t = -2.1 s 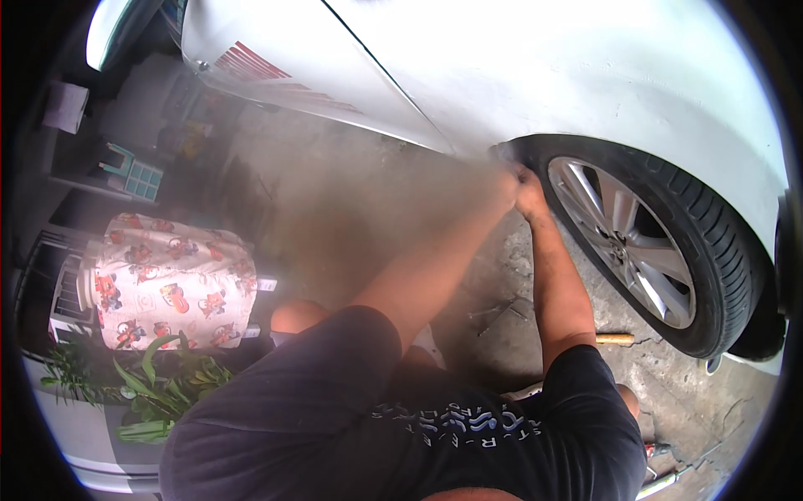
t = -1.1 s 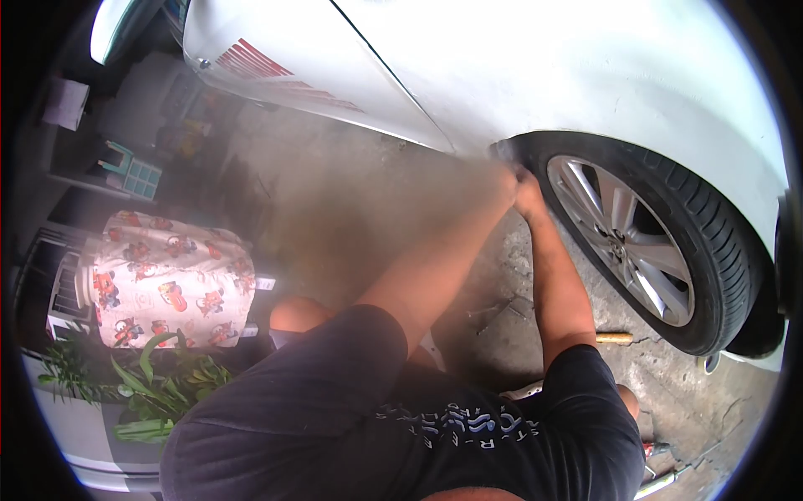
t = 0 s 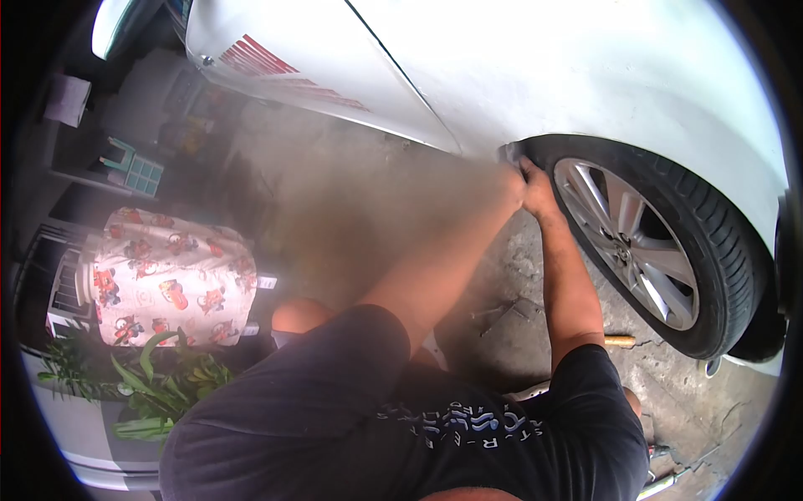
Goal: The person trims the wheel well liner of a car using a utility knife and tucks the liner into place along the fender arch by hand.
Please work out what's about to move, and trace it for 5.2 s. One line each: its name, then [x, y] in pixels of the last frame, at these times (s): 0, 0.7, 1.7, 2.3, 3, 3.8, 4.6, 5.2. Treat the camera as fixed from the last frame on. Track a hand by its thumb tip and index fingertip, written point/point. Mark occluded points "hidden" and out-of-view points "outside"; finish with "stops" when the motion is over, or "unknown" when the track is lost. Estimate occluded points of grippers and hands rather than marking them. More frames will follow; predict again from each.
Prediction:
small metal wrench: hidden hidden hidden hidden hidden hidden [485, 239] [516, 180]
left hand: [520, 164]/[509, 179] [521, 164]/[510, 181] [522, 161]/[510, 180] [529, 163]/[510, 177] [530, 170]/[504, 178] [509, 178]/[501, 177] [518, 196]/[507, 175] [521, 180]/[502, 178]
right hand: [511, 163]/[515, 164] [511, 168]/[514, 165] [513, 160]/[511, 165] [522, 161]/[514, 166] [504, 212]/[509, 214] [477, 312]/[478, 312] [508, 230]/[503, 228] [530, 183]/[528, 178]

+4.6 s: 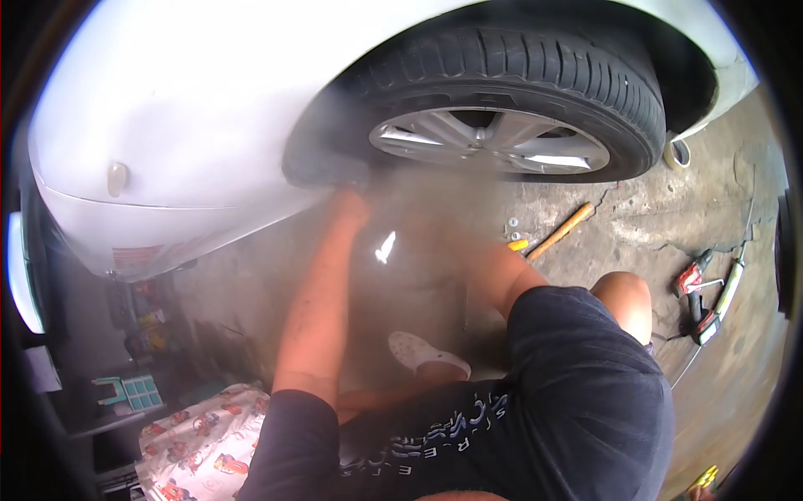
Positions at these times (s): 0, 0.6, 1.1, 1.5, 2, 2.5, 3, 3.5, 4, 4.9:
small metal wrench: [386, 247] [367, 183] [373, 184] [368, 180] [371, 177] [356, 182] [353, 179] [359, 178] stops
left hand: [369, 198]/[351, 190] [362, 184]/[350, 194] [360, 182]/[350, 193] [358, 182]/[350, 194] [361, 181]/[351, 192] [368, 188]/[357, 193] [371, 193]/[354, 189] [366, 192]/[354, 185] [358, 190]/[354, 179] [362, 187]/[360, 184]
right hand: [397, 224]/[393, 226] [379, 175]/[375, 173] [376, 186]/[376, 195] [368, 187]/[362, 195] [371, 180]/[368, 184] [359, 179]/[357, 175] [356, 177]/[356, 175] [364, 180]/[360, 174] [379, 184]/[368, 180] [374, 186]/[363, 180]

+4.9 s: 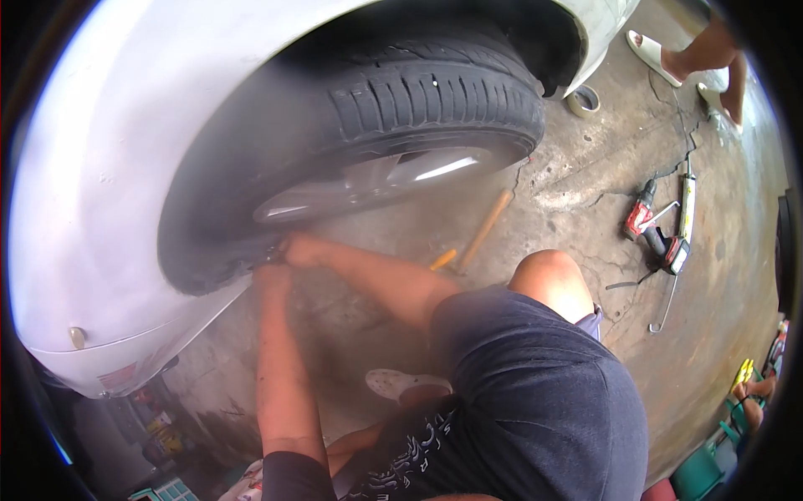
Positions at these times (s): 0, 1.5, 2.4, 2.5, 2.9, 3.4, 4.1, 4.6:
left hand: [279, 258]/[277, 254] [278, 260]/[278, 254] [279, 261]/[278, 259] [279, 264]/[278, 254] [277, 263]/[276, 253] [280, 262]/[279, 258] [279, 264]/[276, 258] [273, 242]/[280, 246]

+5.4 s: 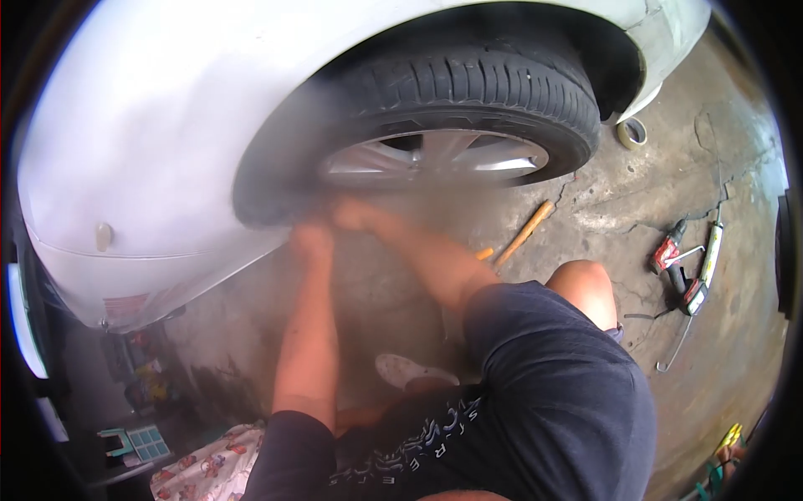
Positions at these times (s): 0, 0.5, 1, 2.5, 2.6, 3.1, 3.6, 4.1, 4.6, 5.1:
small metal wrench: hidden [319, 206] hidden [337, 240] [341, 239] [326, 217] [334, 241] [325, 217] [327, 221] [333, 244]
right hand: [330, 214]/[324, 213] [314, 213]/[319, 209] [313, 217]/[319, 206] [324, 217]/[322, 226] [322, 219]/[324, 228] [319, 209]/[320, 209] [310, 218]/[314, 229] [318, 211]/[321, 210] [319, 208]/[326, 209] [313, 219]/[318, 226]

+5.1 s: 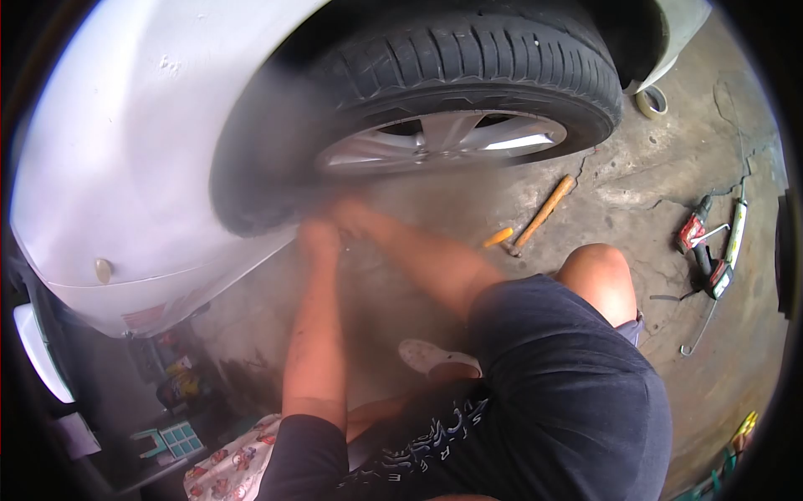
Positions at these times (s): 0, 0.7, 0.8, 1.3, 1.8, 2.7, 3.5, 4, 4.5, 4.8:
right hand: [321, 212]/[327, 219] [323, 210]/[326, 216] [323, 207]/[324, 215] [330, 199]/[329, 199] [330, 204]/[333, 206] [328, 202]/[327, 202] [328, 204]/[332, 202] [329, 207]/[335, 205] [325, 216]/[330, 220] [333, 203]/[334, 203]

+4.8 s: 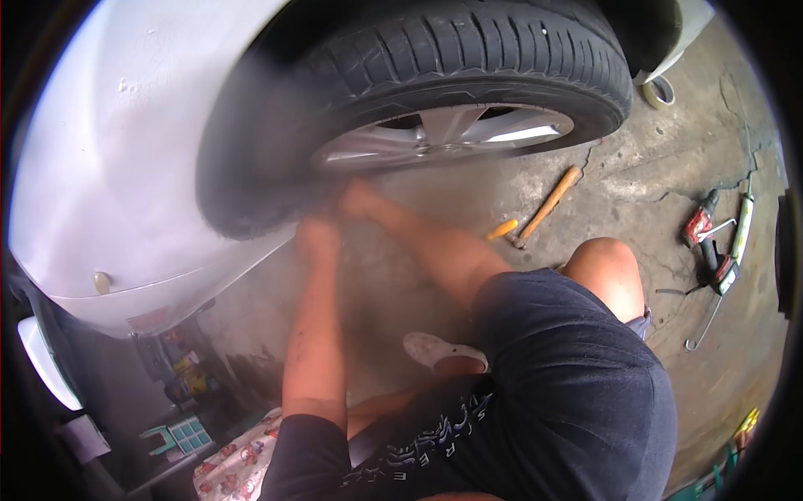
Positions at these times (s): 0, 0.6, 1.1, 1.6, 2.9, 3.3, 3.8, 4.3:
right hand: [332, 198]/[334, 197] [329, 205]/[327, 212] [331, 196]/[328, 196] [338, 209]/[338, 215] [336, 198]/[333, 193] [343, 214]/[340, 214] [341, 200]/[335, 198] [341, 211]/[340, 216]

